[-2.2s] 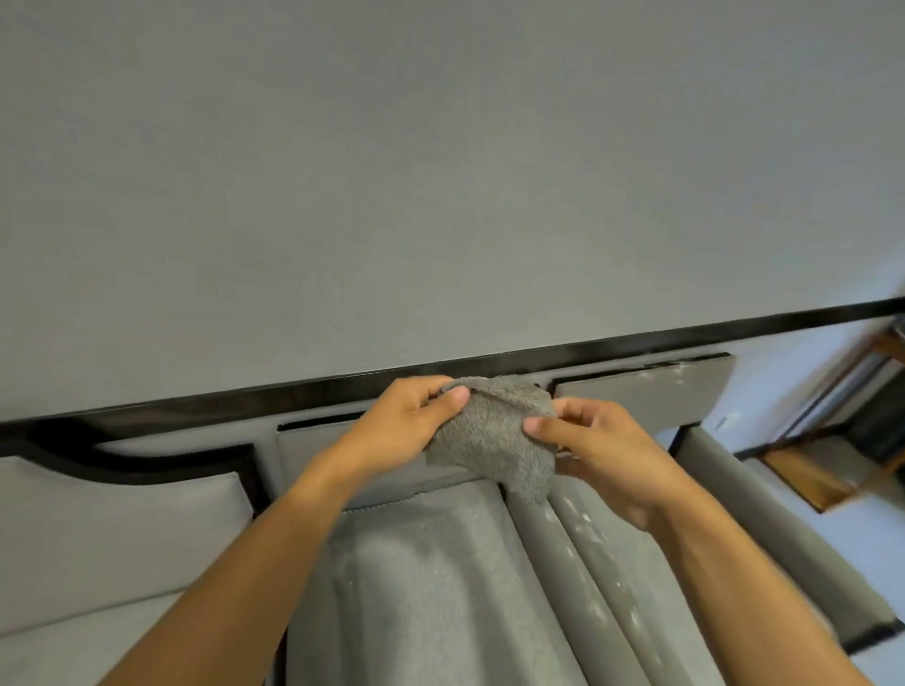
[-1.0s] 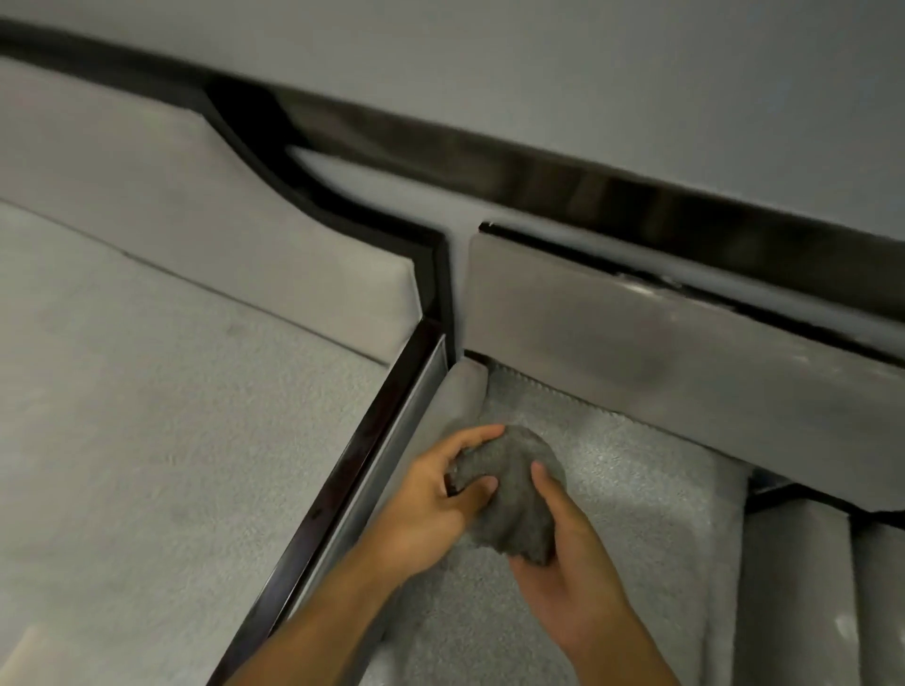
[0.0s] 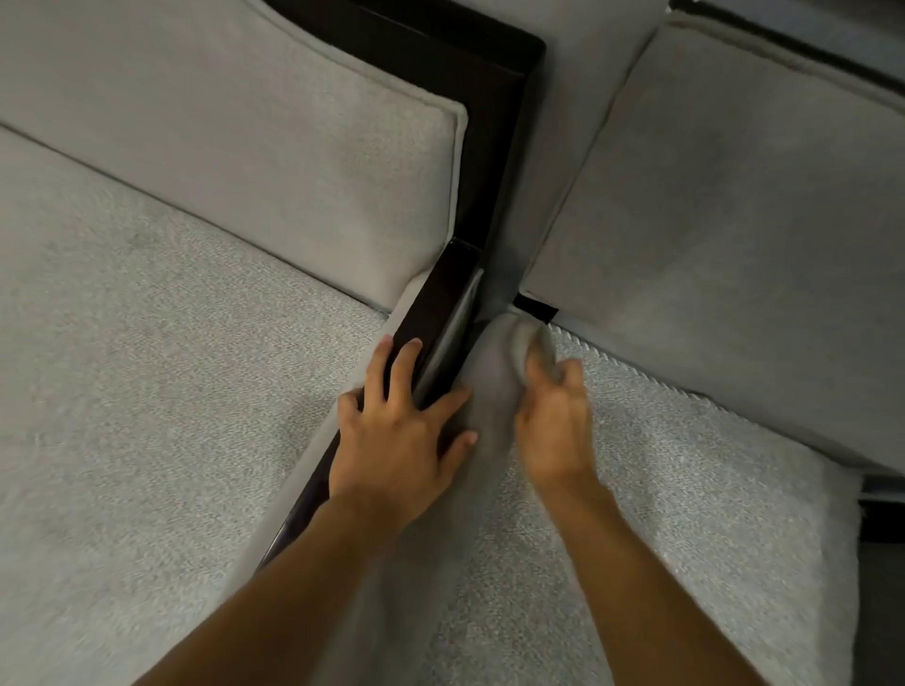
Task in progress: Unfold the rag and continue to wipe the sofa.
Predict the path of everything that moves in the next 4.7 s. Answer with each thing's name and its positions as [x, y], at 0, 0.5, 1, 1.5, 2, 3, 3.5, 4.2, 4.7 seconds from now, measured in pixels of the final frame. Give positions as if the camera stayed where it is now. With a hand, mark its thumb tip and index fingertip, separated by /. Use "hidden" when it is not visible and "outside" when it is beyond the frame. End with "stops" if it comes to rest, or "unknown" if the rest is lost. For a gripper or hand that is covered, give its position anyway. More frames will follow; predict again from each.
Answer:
gray rag: [534, 351] [519, 348] [469, 470] [441, 534] [464, 463] [333, 655] [303, 665] outside outside
left hand: [469, 430]/[455, 389] [471, 431]/[459, 389] [426, 429]/[447, 390] [325, 560]/[352, 515] [333, 554]/[354, 512] [299, 589]/[329, 547] [248, 625]/[279, 581] [249, 622]/[280, 576] [252, 627]/[281, 583]
right hand: [517, 375]/[523, 339] [495, 379]/[491, 347] [493, 514]/[455, 454] [456, 583]/[413, 518] [475, 510]/[443, 444] [355, 683]/[331, 653] outside/[290, 645] outside outside

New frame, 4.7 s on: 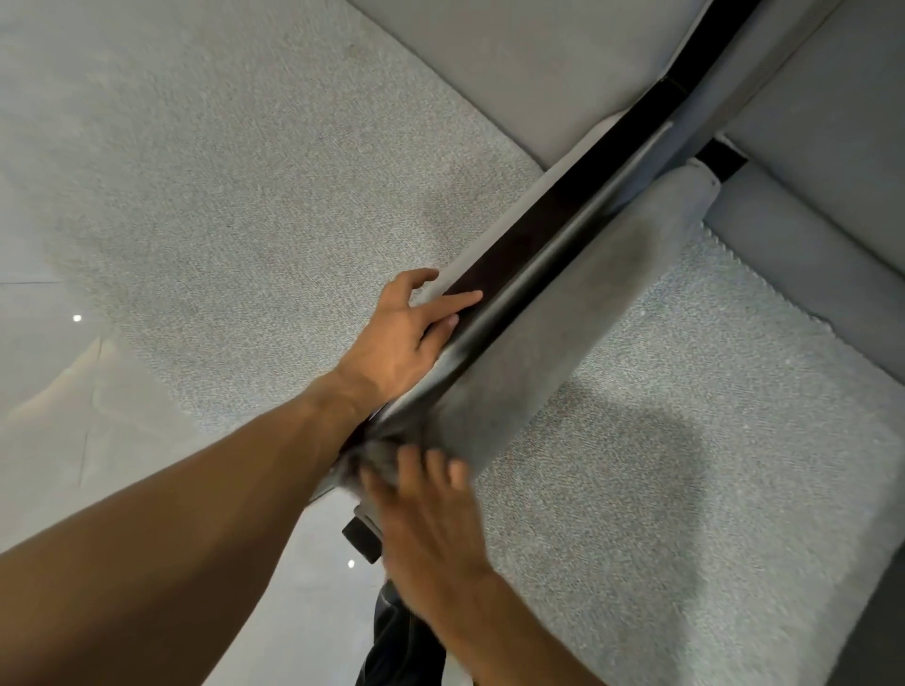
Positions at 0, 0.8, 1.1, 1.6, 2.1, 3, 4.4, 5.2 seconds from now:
gray rag: [376, 464] [533, 385] [547, 361] [609, 323] [683, 363] [669, 298] [569, 418] [549, 445]
left hand: [449, 317]/[474, 295] [455, 318]/[472, 295] [456, 318]/[472, 293] [579, 305]/[595, 277] [653, 283]/[673, 255] [654, 287]/[671, 257] [583, 370]/[610, 328] [569, 376]/[593, 337]
right hand: [382, 533]/[362, 476] [509, 446]/[528, 370] [528, 400]/[546, 337] [592, 359]/[600, 317] [664, 383]/[696, 343] [655, 339]/[679, 289] [539, 483]/[552, 425] [532, 508]/[545, 446]

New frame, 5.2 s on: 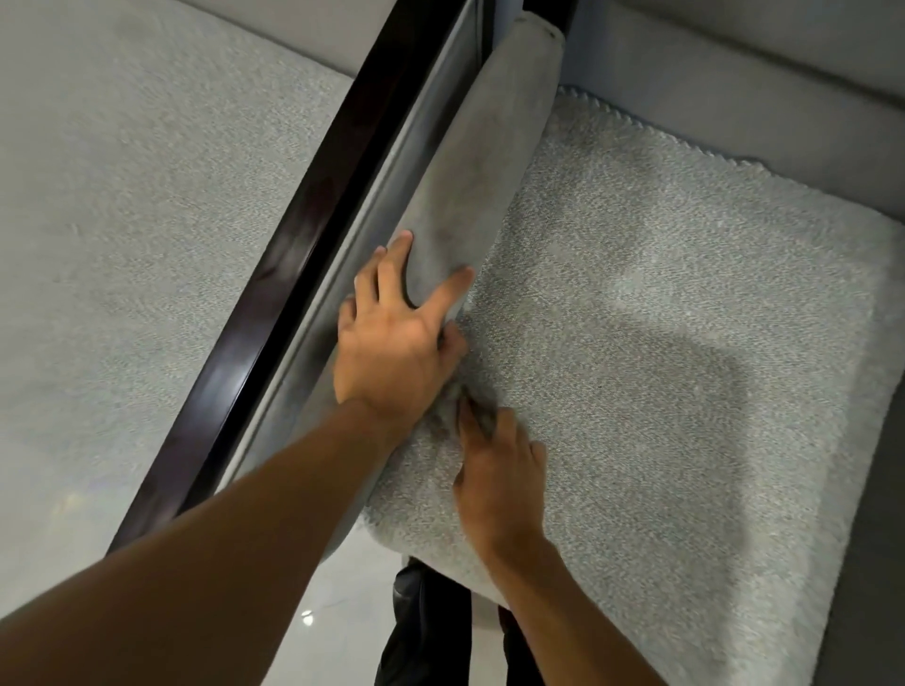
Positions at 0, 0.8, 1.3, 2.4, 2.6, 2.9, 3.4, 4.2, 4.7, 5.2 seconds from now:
gray rag: [468, 407] [612, 371] [706, 301] [681, 265] [750, 214] [678, 230] [647, 210] [554, 400] [517, 459] [664, 430]
left hand: [446, 327]/[459, 273] [547, 318]/[557, 277] [581, 352]/[552, 271] [585, 352]/[557, 271] [581, 352]/[556, 271] [583, 352]/[556, 270] [579, 354]/[555, 272] [508, 361]/[523, 324] [508, 379]/[522, 337] [516, 425]/[538, 381]
right hand: [466, 482]/[463, 410] [603, 424]/[619, 352] [691, 359]/[718, 294] [652, 322]/[678, 252] [735, 249]/[773, 211] [671, 270]/[690, 208] [648, 261]/[645, 198] [563, 447]/[544, 389] [512, 555]/[493, 471] [659, 467]/[664, 416]

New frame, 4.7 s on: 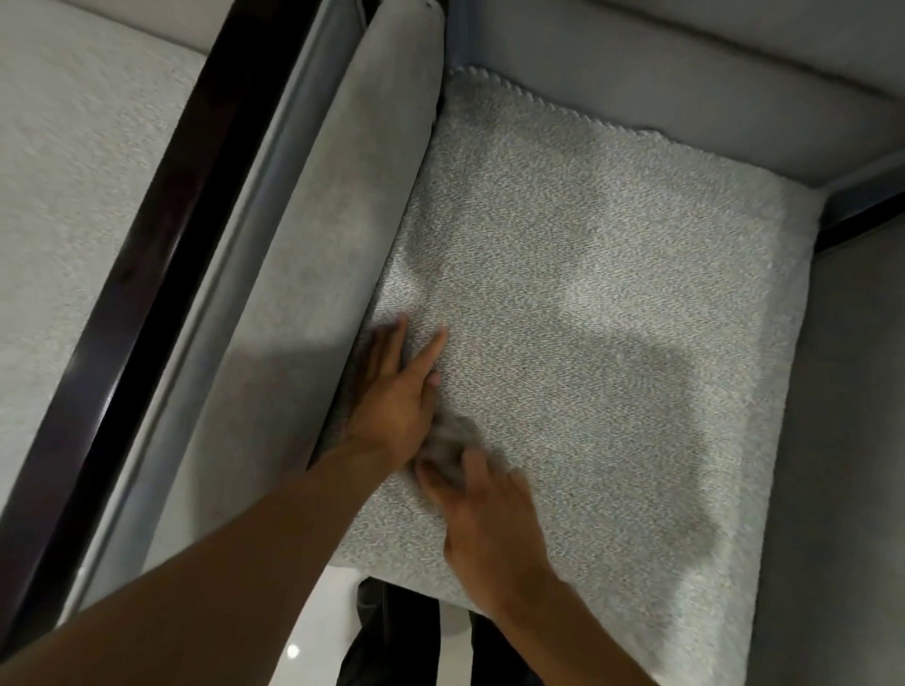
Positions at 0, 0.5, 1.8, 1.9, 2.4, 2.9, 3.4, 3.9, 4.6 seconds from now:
gray rag: [448, 450] [587, 400] [676, 332] [647, 379] [618, 391] [622, 327] [664, 299] [655, 262] [751, 270]
left hand: [431, 369]/[441, 323] [444, 415]/[462, 367] [614, 339]/[616, 288] [612, 337]/[617, 288] [571, 330]/[601, 287] [534, 332]/[530, 285] [539, 330]/[533, 292] [636, 263]/[636, 228] [679, 275]/[664, 223]
right hand: [452, 551]/[424, 466] [585, 438]/[585, 386] [669, 336]/[659, 344] [637, 391]/[626, 400] [617, 401]/[602, 408] [616, 366]/[621, 318] [649, 343]/[646, 296] [628, 297]/[638, 262] [715, 307]/[736, 253]

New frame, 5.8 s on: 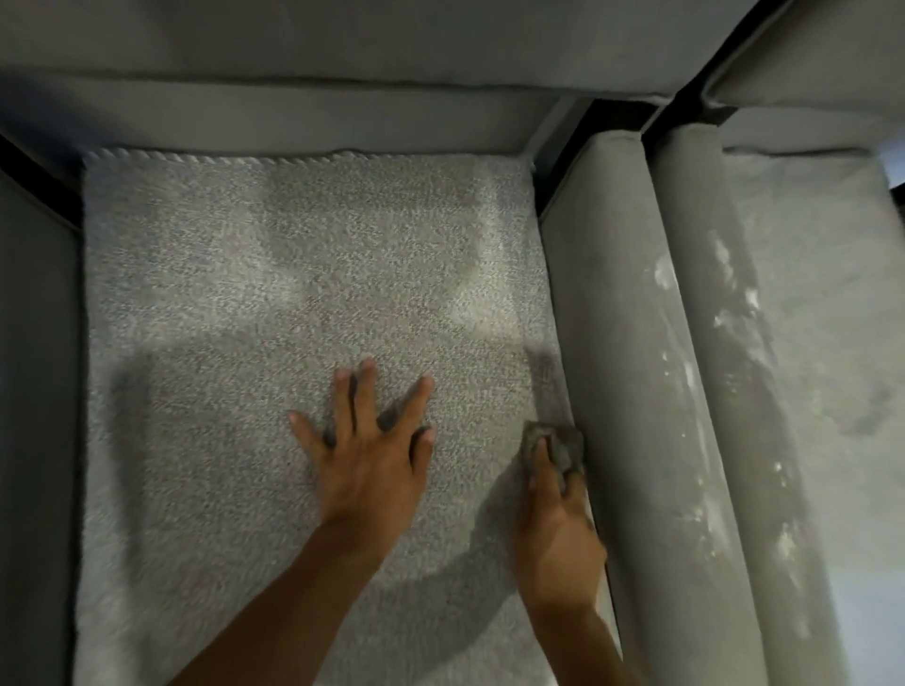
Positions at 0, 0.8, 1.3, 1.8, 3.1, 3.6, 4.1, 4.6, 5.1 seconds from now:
gray rag: [553, 450] [567, 591] [535, 631] [376, 673] [306, 395] [359, 341] outside outside outside
left hand: [425, 425]/[422, 377] [401, 504]/[407, 449] [364, 582]/[368, 521] [273, 637]/[277, 567] [223, 475]/[199, 421] [240, 420]/[229, 388] [219, 189]/[95, 32] unknown
right hand: [530, 485]/[535, 436] [547, 633]/[567, 574] [504, 660]/[515, 610] outside/[339, 655] [303, 399]/[302, 373] [346, 383]/[349, 326] [526, 27]/[495, 32] outside outside

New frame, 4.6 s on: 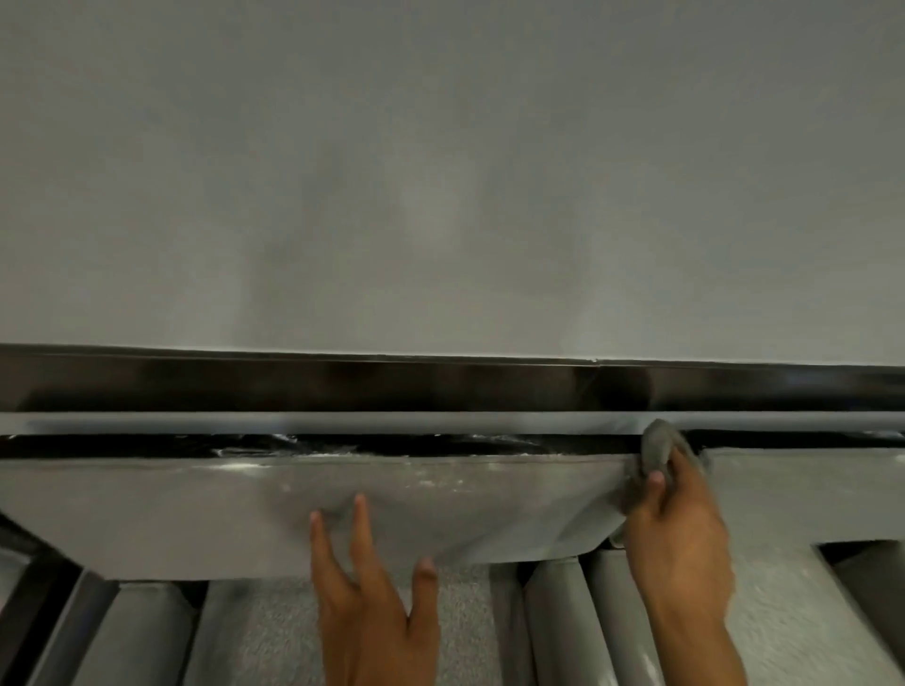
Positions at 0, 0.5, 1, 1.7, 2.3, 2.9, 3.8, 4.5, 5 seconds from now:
gray rag: [662, 448] [583, 438] [512, 441] [408, 459] [360, 451] [245, 463] [187, 473] [185, 463] [294, 449]
left hand: [430, 562]/[357, 501] [435, 588]/[368, 497] [422, 556]/[354, 494] [73, 455]/[15, 424] [95, 450]/outside [97, 455]/[7, 505] [85, 452]/[6, 500] [88, 455]/[4, 505] [237, 515]/[180, 529]
right hand: [658, 470]/[669, 444] [567, 453]/[554, 422] [495, 460]/[487, 425] [396, 486]/[398, 438] [338, 473]/[345, 427] [215, 500]/[227, 426] [153, 497]/[174, 435] [165, 488]/[173, 436] [256, 482]/[269, 448]

